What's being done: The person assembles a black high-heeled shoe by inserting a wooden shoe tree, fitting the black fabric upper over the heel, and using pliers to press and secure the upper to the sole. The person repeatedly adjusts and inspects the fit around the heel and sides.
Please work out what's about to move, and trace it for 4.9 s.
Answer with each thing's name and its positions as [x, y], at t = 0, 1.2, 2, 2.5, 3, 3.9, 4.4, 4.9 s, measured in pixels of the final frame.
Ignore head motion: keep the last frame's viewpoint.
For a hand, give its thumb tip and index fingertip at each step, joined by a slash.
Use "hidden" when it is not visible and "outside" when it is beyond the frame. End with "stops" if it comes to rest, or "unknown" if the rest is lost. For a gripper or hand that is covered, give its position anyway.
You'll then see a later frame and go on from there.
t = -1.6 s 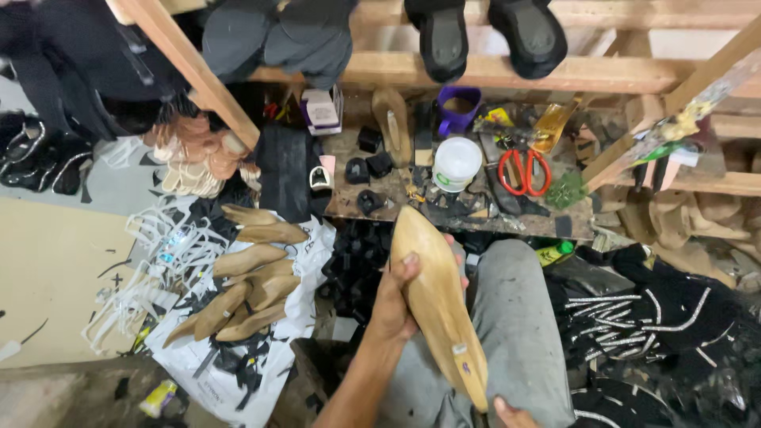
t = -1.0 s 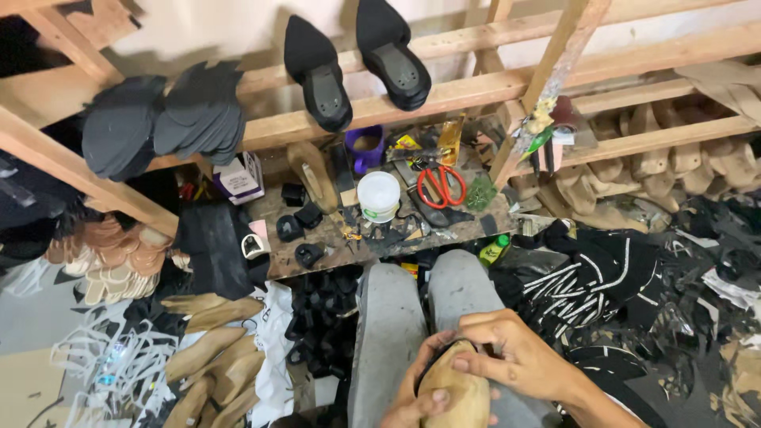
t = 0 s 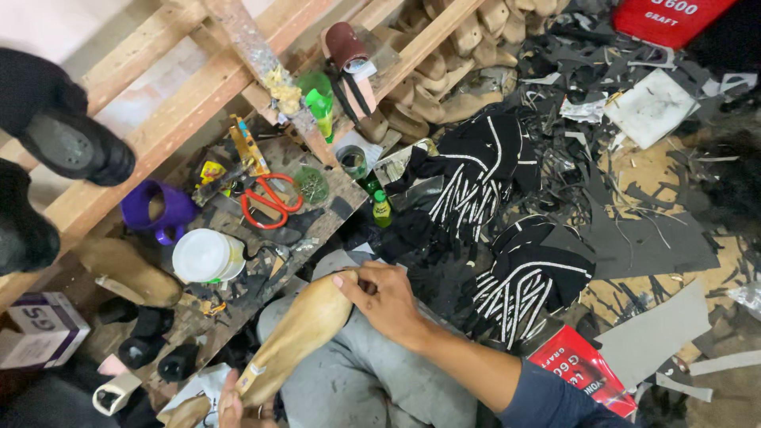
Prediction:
wooden shoe last: [295, 336] [282, 347] [277, 343] stops
black shoe upper with rhinestone strip: [541, 262] [541, 262] [533, 237] [545, 239] [449, 217] [428, 229] [432, 228] [419, 262]
black shoe upper with rhinestone strip: [482, 152] [482, 152] [482, 152] [482, 152] [482, 152] [497, 104] [539, 145] [467, 240]
left hand: [220, 385]/[227, 359] [257, 361]/[247, 346] unknown
right hand: [337, 280]/[345, 278] [435, 216]/[428, 215] [539, 236]/[565, 238] [561, 232]/[564, 230] [505, 215]/[493, 207] [501, 107]/[509, 107] [582, 243]/[595, 225] [508, 295]/[513, 283]

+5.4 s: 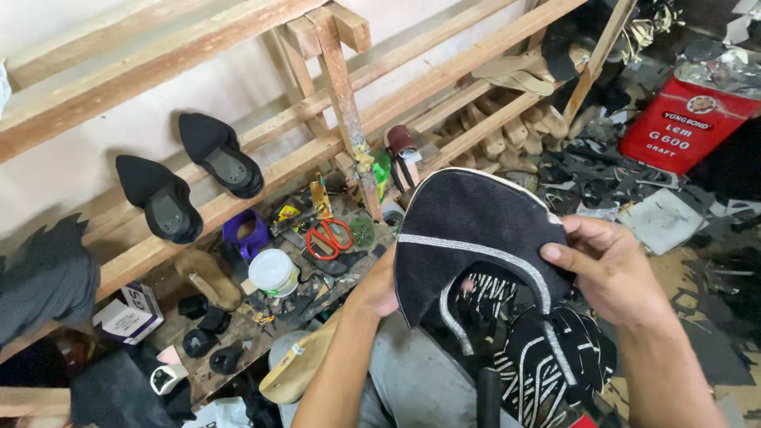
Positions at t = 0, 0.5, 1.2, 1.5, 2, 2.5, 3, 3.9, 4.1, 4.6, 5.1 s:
black shoe upper with rhinestone strip: [442, 303] [414, 328] [404, 320] [388, 313] [349, 262] [365, 268] [381, 270] [378, 272] [376, 274] [367, 266] [362, 276]
black shoe upper with rhinestone strip: [476, 226] [430, 254] [428, 250] [418, 238] [440, 245] [504, 199] [395, 244] [392, 245] [391, 241] [378, 228] [478, 215]
left hand: [419, 249]/[441, 223] [347, 258]/[418, 265] [390, 293]/[409, 264] [377, 282]/[396, 255] [336, 255]/[366, 245] [323, 265]/[362, 253] [358, 284]/[384, 264] [349, 297]/[388, 281] [350, 282]/[388, 269] [337, 251]/[381, 237] [311, 262]/[367, 256]
right hand: [547, 251]/[542, 234] [500, 275]/[490, 268] [491, 270]/[489, 252] [480, 264]/[481, 225] [519, 273]/[523, 225] [529, 288]/[529, 273] [397, 388]/[388, 332] [446, 290]/[437, 231] [438, 278]/[429, 223] [407, 361]/[397, 312] [516, 277]/[512, 250]

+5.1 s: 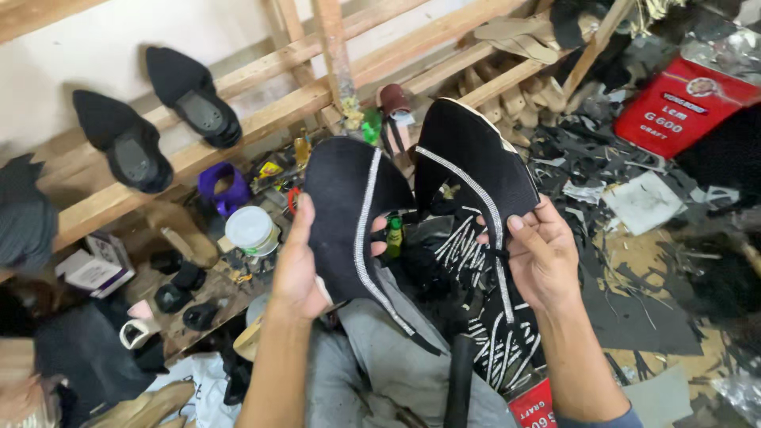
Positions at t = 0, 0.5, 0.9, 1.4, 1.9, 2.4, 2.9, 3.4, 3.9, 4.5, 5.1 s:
wooden shoe last: [249, 340] [249, 340] [249, 340] [249, 340] [249, 340] [306, 308] [320, 304] [310, 373] outside outside outside
black shoe upper with rhinestone strip: [354, 214] [340, 230] [343, 229] [396, 228] [446, 158] [459, 165] [470, 164] [340, 236] [233, 360] outside [302, 396]
black shoe upper with rhinestone strip: [476, 160] [590, 201] [596, 182] [485, 209] stops
left hand: [299, 196]/[359, 194] [283, 218]/[336, 209] [288, 222]/[346, 223] [343, 209]/[395, 208] [284, 264]/[291, 235] [306, 323]/[306, 276] [313, 331]/[313, 275] [321, 405]/[261, 369] outside outside outside
right hand: [514, 219]/[512, 192] [626, 249]/[635, 228] [623, 196]/[635, 179] [522, 186]/[517, 168] [495, 187]/[482, 169] [510, 194]/[500, 172] [523, 197]/[516, 176] [416, 240]/[386, 221] [324, 338]/[274, 316] [269, 395]/[237, 374] [336, 387]/[329, 379]

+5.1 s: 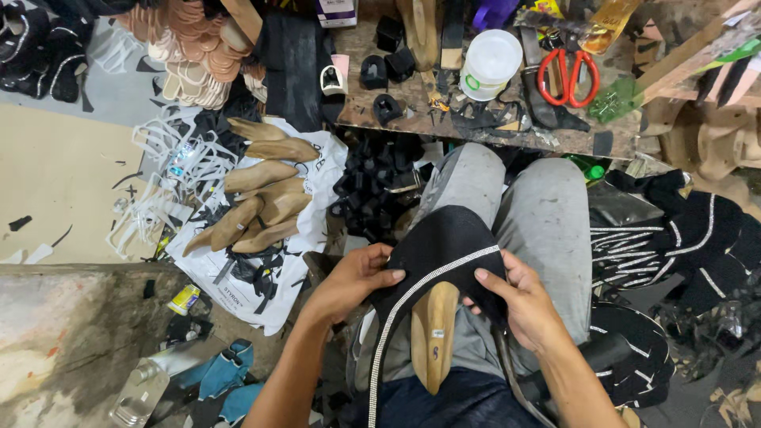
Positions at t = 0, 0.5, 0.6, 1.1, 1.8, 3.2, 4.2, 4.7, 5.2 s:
wooden shoe last: [434, 327] [434, 327] [434, 327] [434, 327] [479, 379] [467, 394] [465, 388] [453, 388] [416, 390]
black shoe upper with rhinestone strip: [442, 252] [437, 241] [437, 240] [438, 243] [502, 282] [498, 305] [493, 290] [486, 290] [455, 290]
left hand: [400, 278]/[404, 265] [408, 256]/[404, 257] [407, 256]/[402, 260] [409, 254]/[404, 258] [459, 285]/[451, 287] [451, 309]/[435, 310] [451, 299]/[448, 289] [461, 318]/[456, 262] [426, 315]/[445, 273]
right hand: [478, 272]/[471, 259] [470, 258]/[466, 260] [470, 260]/[465, 262] [468, 267]/[464, 263] [547, 318]/[535, 294] [544, 342]/[538, 328] [537, 324]/[531, 316] [521, 326]/[520, 319] [486, 346]/[488, 330]

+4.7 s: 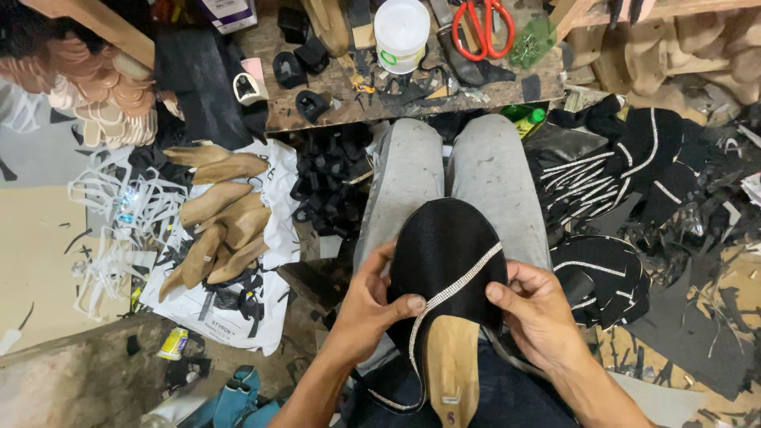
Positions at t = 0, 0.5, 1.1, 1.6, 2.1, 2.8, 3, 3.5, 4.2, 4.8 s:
wooden shoe last: [452, 357] [429, 368] [414, 381] [412, 391] [438, 380] [516, 394] [523, 404] [525, 403] stops
black shoe upper with rhinestone strip: [447, 264] [418, 272] [401, 289] [395, 295] [433, 284] [504, 313] [514, 316] [517, 319] [514, 319] [515, 328]
left hand: [425, 300]/[411, 245] [392, 305]/[406, 256] [390, 302]/[400, 267] [397, 301]/[404, 267] [416, 312]/[430, 261] [451, 339]/[455, 346] [457, 346]/[460, 349] [460, 352]/[463, 354] [458, 354]/[462, 357] [468, 363]/[490, 326]
right hand: [491, 288]/[488, 281] [460, 318]/[458, 302] [457, 325]/[454, 325] [449, 325]/[445, 322] [464, 303]/[436, 264] [539, 208]/[552, 195] [554, 208]/[566, 204] [566, 214]/[584, 211] [559, 212]/[578, 211] [565, 208]/[571, 207]

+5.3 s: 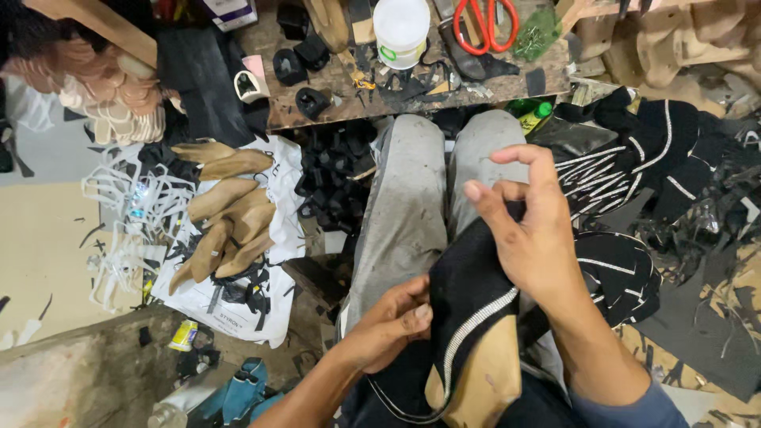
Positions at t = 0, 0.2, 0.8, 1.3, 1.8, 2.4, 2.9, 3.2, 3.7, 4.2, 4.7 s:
wooden shoe last: [485, 369] [462, 353] [447, 335] [452, 345] [448, 318] [462, 196] [438, 194] [427, 206] [335, 127] [308, 127] [332, 97]
black shoe upper with rhinestone strip: [470, 285] [457, 275] [442, 243] [447, 253] [438, 230] [404, 142] [406, 143] [403, 168] [318, 109] [286, 120] [313, 88]
left hand: [437, 320]/[455, 279] [441, 338]/[450, 274] [421, 324]/[437, 270] [425, 332]/[444, 281] [418, 304]/[430, 260] [435, 218]/[383, 165] [366, 166]/[352, 125] [369, 149]/[371, 118] [313, 100]/[296, 68] [276, 113]/[253, 80] [308, 81]/[290, 53]
right hand: [475, 189]/[504, 163] [443, 197]/[477, 146] [491, 240]/[479, 227] [493, 240]/[489, 243] [493, 230]/[481, 205] [491, 222]/[475, 193] [495, 227]/[454, 214] [474, 237]/[429, 232] [494, 210]/[491, 196] [534, 24]/[532, 13] outside

